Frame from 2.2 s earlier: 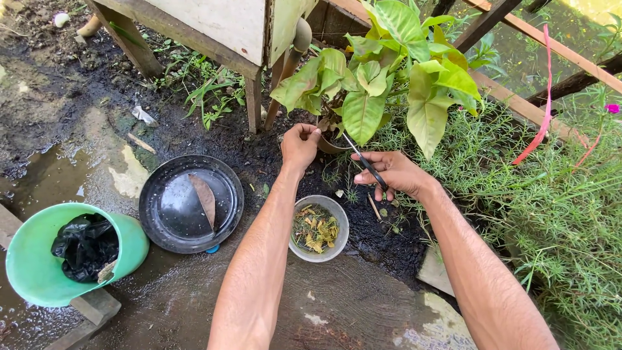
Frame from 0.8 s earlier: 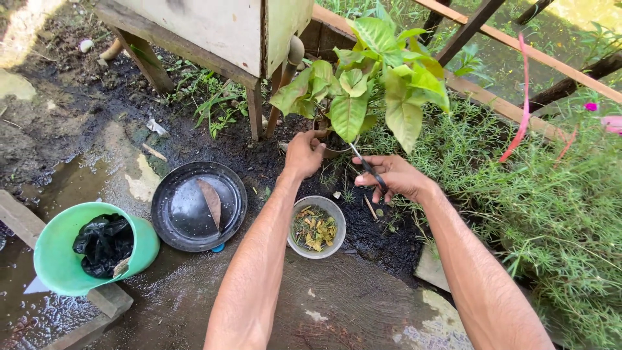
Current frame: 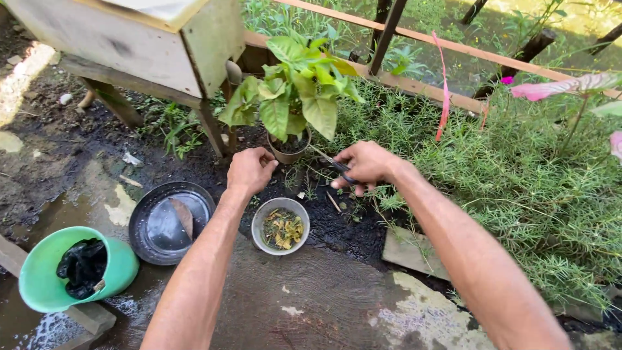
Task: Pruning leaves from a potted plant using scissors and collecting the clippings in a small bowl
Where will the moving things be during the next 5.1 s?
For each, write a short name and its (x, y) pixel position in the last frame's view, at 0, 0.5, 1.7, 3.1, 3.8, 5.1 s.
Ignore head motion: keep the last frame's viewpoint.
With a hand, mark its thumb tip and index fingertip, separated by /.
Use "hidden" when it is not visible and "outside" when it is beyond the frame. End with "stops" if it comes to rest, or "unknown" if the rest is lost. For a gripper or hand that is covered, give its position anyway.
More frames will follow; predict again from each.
black-handled scissors: (335, 165) (327, 159) (333, 158) (328, 152) (315, 164) (320, 166)
left hand: (275, 164)/(270, 160) (293, 140)/(283, 142) (285, 156)/(273, 162) (262, 138)/(263, 130) (279, 140)/(270, 132) (268, 140)/(266, 135)
right hand: (335, 186)/(335, 162) (317, 169)/(320, 154) (325, 171)/(328, 156) (318, 159)/(325, 148) (308, 183)/(313, 167) (318, 186)/(314, 161)

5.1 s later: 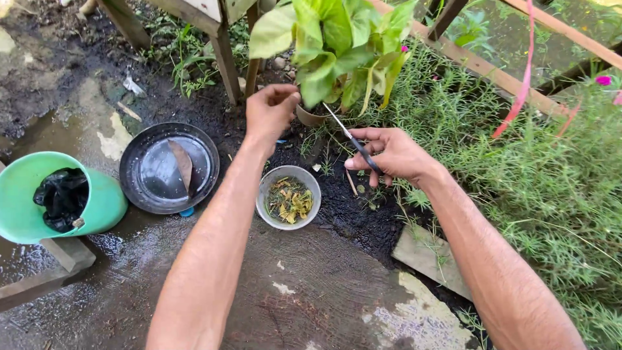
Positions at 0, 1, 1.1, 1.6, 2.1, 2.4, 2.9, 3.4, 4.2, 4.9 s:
black-handled scissors: (355, 142) (342, 125) (343, 122) (341, 123) (337, 147) (357, 103) (435, 37) (421, 51) (347, 168) (313, 222)
left hand: (298, 96)/(297, 89) (308, 90)/(303, 92) (307, 90)/(304, 92) (303, 92)/(301, 94) (294, 116)/(294, 115) (288, 87)/(287, 81) (329, 105)/(312, 86) (337, 122)/(328, 104) (305, 180)/(303, 177) (287, 195)/(288, 189)
right hand: (349, 166)/(348, 134) (333, 142)/(334, 116) (333, 137)/(335, 113) (332, 138)/(331, 116) (340, 184)/(329, 154) (341, 149)/(336, 103) (376, 109)/(385, 31) (366, 114)/(381, 51) (331, 200)/(335, 173) (307, 242)/(306, 227)

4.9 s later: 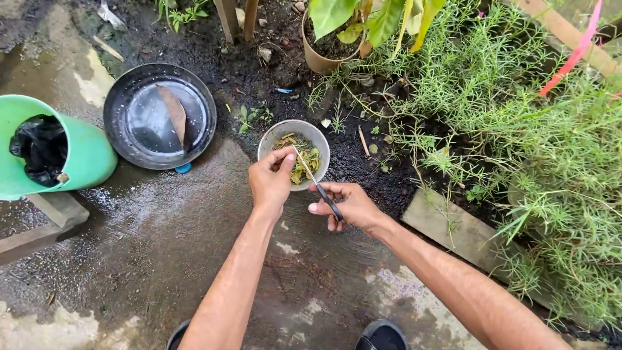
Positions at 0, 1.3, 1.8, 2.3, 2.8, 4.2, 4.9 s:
black-handled scissors: (319, 187) (386, 123) (374, 66) (377, 66) (371, 69) (391, 69) (383, 70)
potted plant with broad green leaves: (355, 27) (355, 27) (355, 27) (355, 27) (355, 27) outside outside
left hand: (292, 156)/(293, 149) (327, 80)/(320, 82) (324, 25)/(321, 0) (326, 28)/(328, 6) (328, 40)/(324, 27) (345, 28)/(321, 27) (326, 16)/outside
right hand: (312, 208)/(310, 191) (375, 153)/(385, 114) (363, 99)/(374, 57) (361, 89)/(371, 58) (356, 91)/(361, 60) (378, 91)/(378, 61) (370, 91)/(371, 60)

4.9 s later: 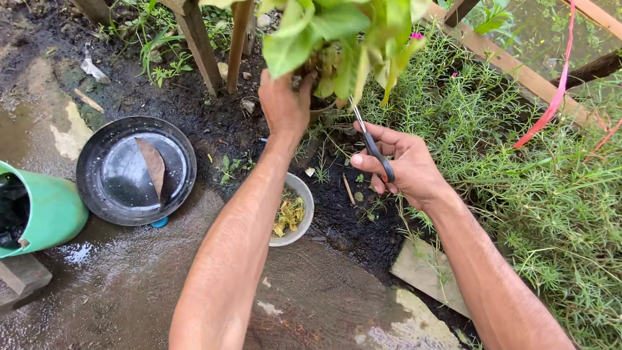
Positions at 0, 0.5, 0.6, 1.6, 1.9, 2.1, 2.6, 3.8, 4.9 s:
black-handled scissors: (368, 139) (349, 118) (348, 114) (340, 91) (336, 80) (338, 76) (339, 80) (340, 64) (336, 80)
potted plant with broad green leaves: (335, 44) (340, 46) (339, 45) (341, 35) (344, 30) (346, 30) (346, 29) outside outside
left hand: (311, 77)/(299, 62) (299, 48)/(295, 36) (299, 46)/(294, 36) (299, 37)/(297, 32) (312, 37)/(302, 31) (324, 35)/(305, 32) (313, 32)/(306, 31) (313, 28)/(309, 27) (313, 50)/(307, 43)
right hand: (355, 162)/(355, 126) (339, 145)/(335, 110) (338, 142)/(334, 108) (329, 114)/(330, 85) (325, 100)/(324, 76) (327, 90)/(325, 72) (328, 94)/(324, 75) (330, 77)/(330, 66) (327, 85)/(327, 71)

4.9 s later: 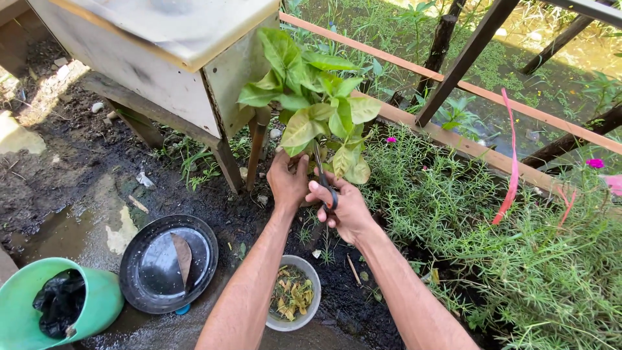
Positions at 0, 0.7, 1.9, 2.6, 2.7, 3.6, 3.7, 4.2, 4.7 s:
black-handled scissors: (323, 179) (321, 242) (349, 263) (329, 270) (329, 270) (314, 325) (314, 324) (316, 329) (304, 336)
potted plant with broad green leaves: (316, 117) (298, 152) (297, 196) stops
left hand: (305, 156)/(300, 151) (296, 201)/(290, 200) (318, 309)/(314, 295) (304, 303)/(311, 296) (299, 300)/(305, 297) (282, 284)/(283, 280) (281, 284)/(283, 280) (275, 283)/(275, 282) (277, 287)/(275, 284)
right hand: (314, 184)/(316, 172) (308, 268)/(310, 241) (324, 307)/(328, 248) (311, 313)/(312, 261) (311, 312)/(313, 260) outside/(306, 320) outside/(307, 321) outside/(308, 328) outside/(298, 334)

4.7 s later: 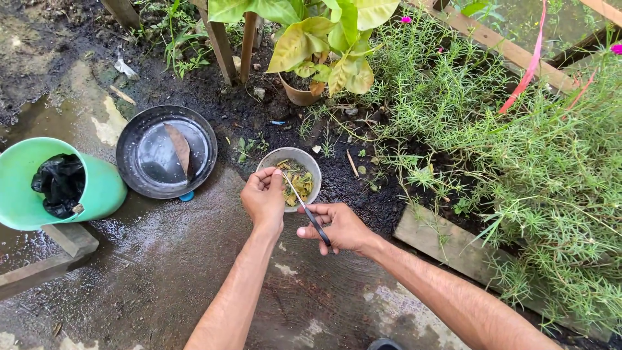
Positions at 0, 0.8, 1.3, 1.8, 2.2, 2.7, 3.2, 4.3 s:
black-handled scissors: (306, 210) (306, 204) (309, 206) (308, 208) (311, 203) (314, 201) (310, 201) (236, 122)
left hand: (278, 172)/(275, 171) (285, 176)/(280, 173) (287, 179)/(281, 175) (287, 181)/(281, 177) (288, 182)/(282, 179) (285, 181)/(283, 176) (281, 176)/(279, 173) (182, 104)/(178, 106)
right hand: (300, 234)/(299, 211) (299, 229)/(298, 203) (300, 228)/(299, 204) (300, 229)/(299, 204) (303, 225)/(302, 201) (305, 223)/(305, 200) (303, 230)/(303, 198) (234, 149)/(238, 119)

